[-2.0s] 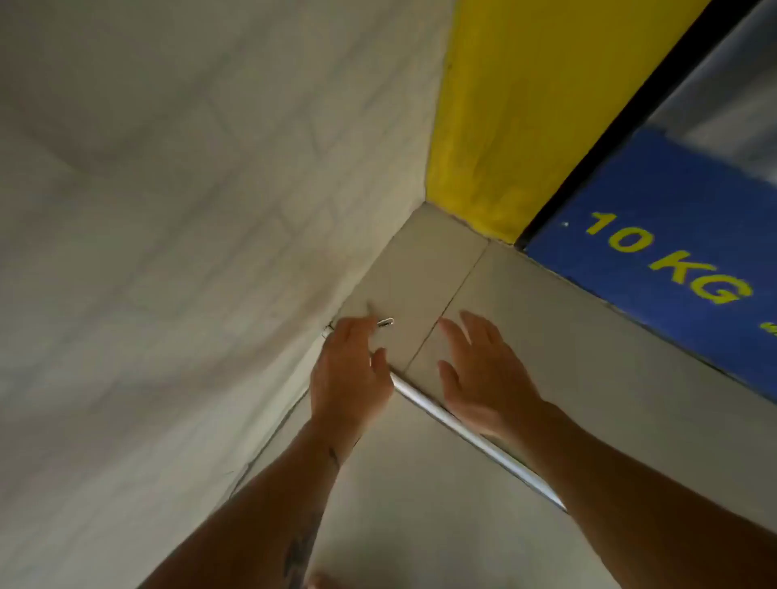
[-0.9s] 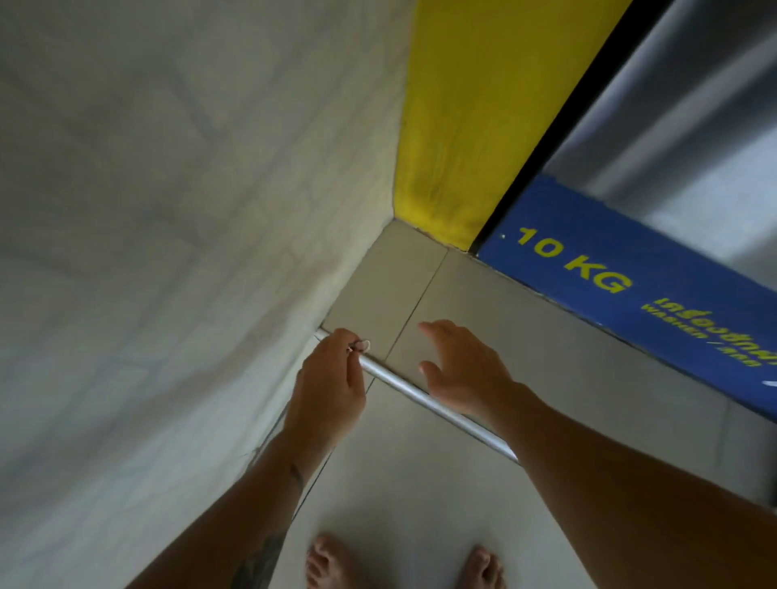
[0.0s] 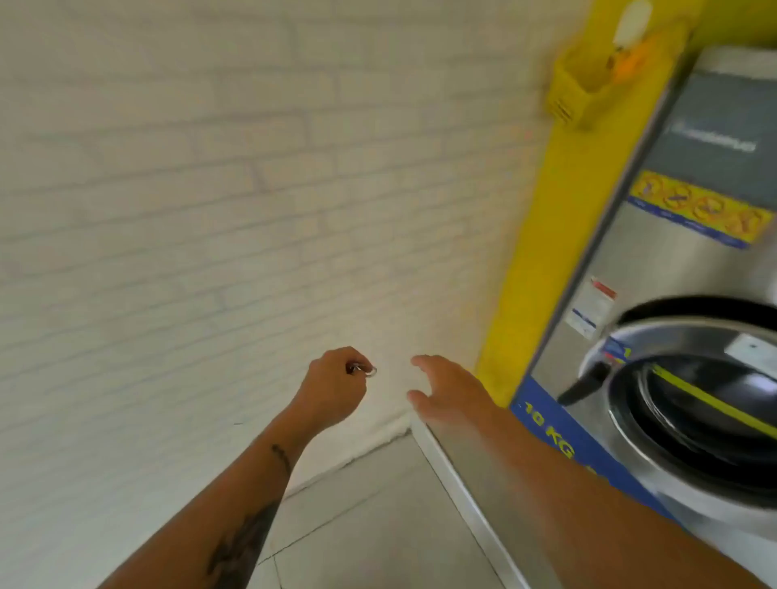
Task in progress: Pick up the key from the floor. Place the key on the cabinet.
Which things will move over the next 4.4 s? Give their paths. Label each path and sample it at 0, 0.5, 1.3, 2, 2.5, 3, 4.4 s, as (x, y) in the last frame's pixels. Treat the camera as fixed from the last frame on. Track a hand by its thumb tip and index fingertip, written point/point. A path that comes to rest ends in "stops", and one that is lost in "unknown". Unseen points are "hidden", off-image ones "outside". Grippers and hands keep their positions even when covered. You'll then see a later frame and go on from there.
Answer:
keys on a ring: (362, 369) outside hidden hidden hidden hidden hidden
left hand: (354, 371)/(374, 371) outside unknown
right hand: (409, 389)/(413, 355) outside unknown

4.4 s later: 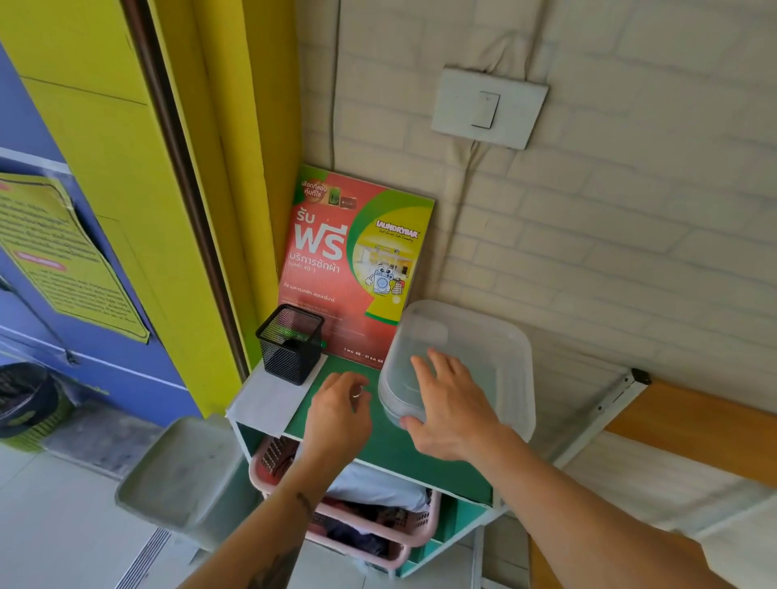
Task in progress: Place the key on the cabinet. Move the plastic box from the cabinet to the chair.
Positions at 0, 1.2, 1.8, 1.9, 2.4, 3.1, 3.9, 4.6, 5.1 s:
keys on a ring: (357, 392) hidden hidden hidden (340, 402) stops
clear plastic lid: (459, 364) (459, 364) (459, 364) (459, 364) (459, 364) (469, 358) (668, 493) outside outside
left hand: (363, 396)/(366, 384) (373, 397)/(387, 380) (377, 392)/(387, 368) (372, 381)/(387, 360) (415, 355)/(410, 325) (438, 341)/(423, 307) (673, 510)/(639, 440) outside/(624, 552) outside/(581, 568)
right hand: (401, 414)/(417, 352) (400, 410)/(418, 376) (410, 404)/(417, 355) (426, 397)/(434, 347) (499, 380)/(522, 351) (511, 355)/(538, 332) (755, 539)/(776, 502) outside outside

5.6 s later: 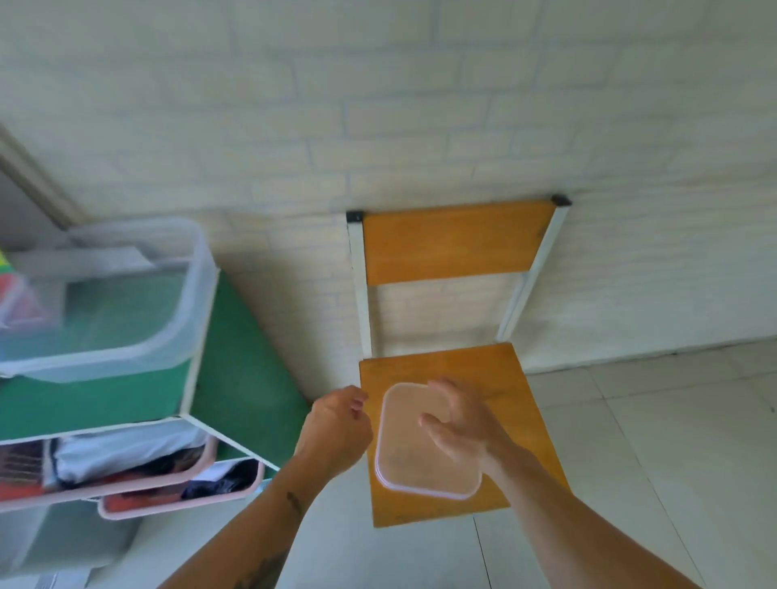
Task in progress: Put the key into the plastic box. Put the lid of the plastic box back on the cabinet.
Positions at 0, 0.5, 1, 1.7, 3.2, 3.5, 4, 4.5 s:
left hand: (352, 411)/(370, 398) (190, 367)/(222, 350) outside outside/(14, 357) (74, 299)/(104, 284) (59, 299)/(95, 281) (8, 284)/(46, 271) (172, 317)/(191, 313)
right hand: (420, 412)/(428, 376) (297, 345)/(315, 300) (109, 312)/(148, 269) (127, 308)/(169, 265) (121, 311)/(165, 262) (125, 312)/(169, 264) (122, 307)/(163, 260) (291, 363)/(329, 325)

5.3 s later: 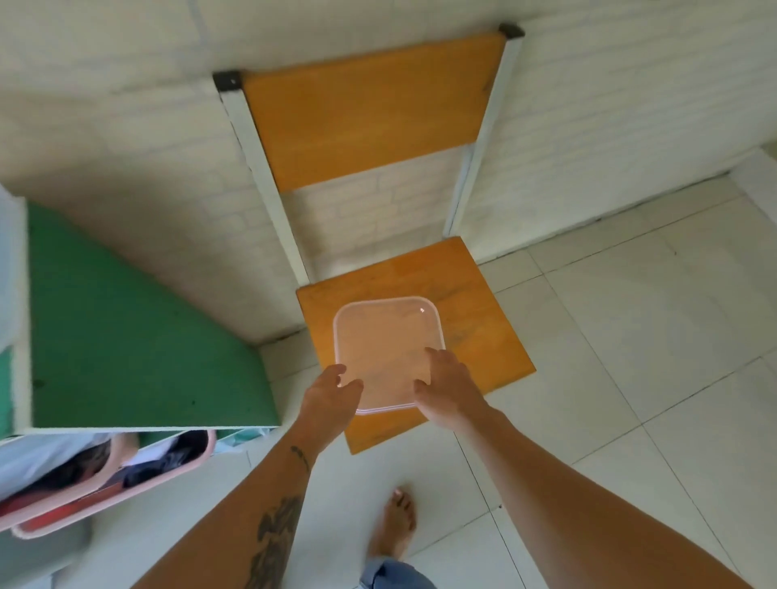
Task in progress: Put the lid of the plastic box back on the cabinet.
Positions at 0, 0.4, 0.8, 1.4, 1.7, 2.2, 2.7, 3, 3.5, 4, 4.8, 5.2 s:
clear plastic lid: (390, 352) (389, 352) (389, 354) (305, 217) outside outside outside outside outside outside outside outside
left hand: (357, 378)/(346, 363) (359, 376)/(349, 348) (346, 381)/(343, 349) (205, 269)/(191, 198) outside outside outside outside outside outside outside outside
right hand: (418, 378)/(424, 348) (421, 369)/(432, 335) (416, 364)/(431, 338) (379, 226)/(409, 173) (117, 126)/(150, 21) outside outside outside outside outside outside outside

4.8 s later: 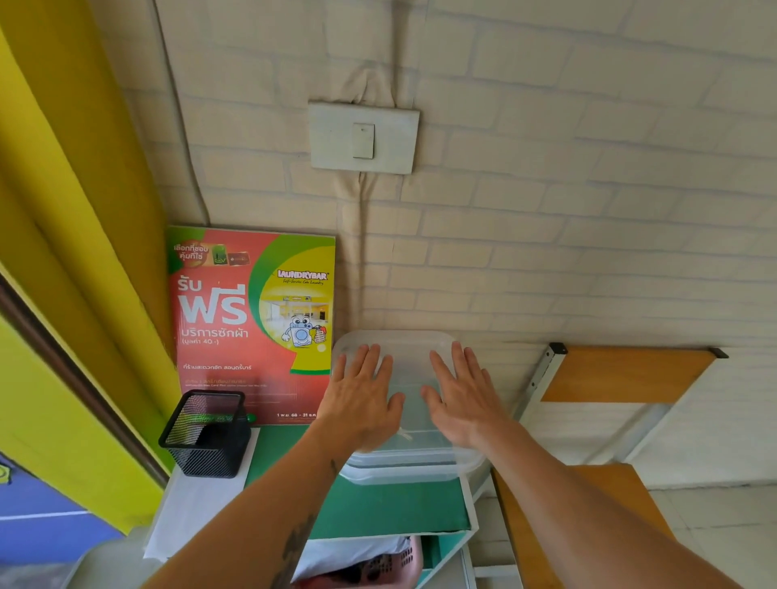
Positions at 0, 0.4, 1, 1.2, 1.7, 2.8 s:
left hand: (401, 391)/(388, 350) (401, 392)/(389, 350) (407, 403)/(394, 360) (422, 437)/(407, 368) (399, 474)/(412, 397) (402, 417)/(393, 379)
right hand: (424, 382)/(436, 345) (422, 385)/(437, 346) (424, 396)/(441, 357) (425, 395)/(440, 356) (428, 408)/(443, 368) (442, 397)/(457, 357)

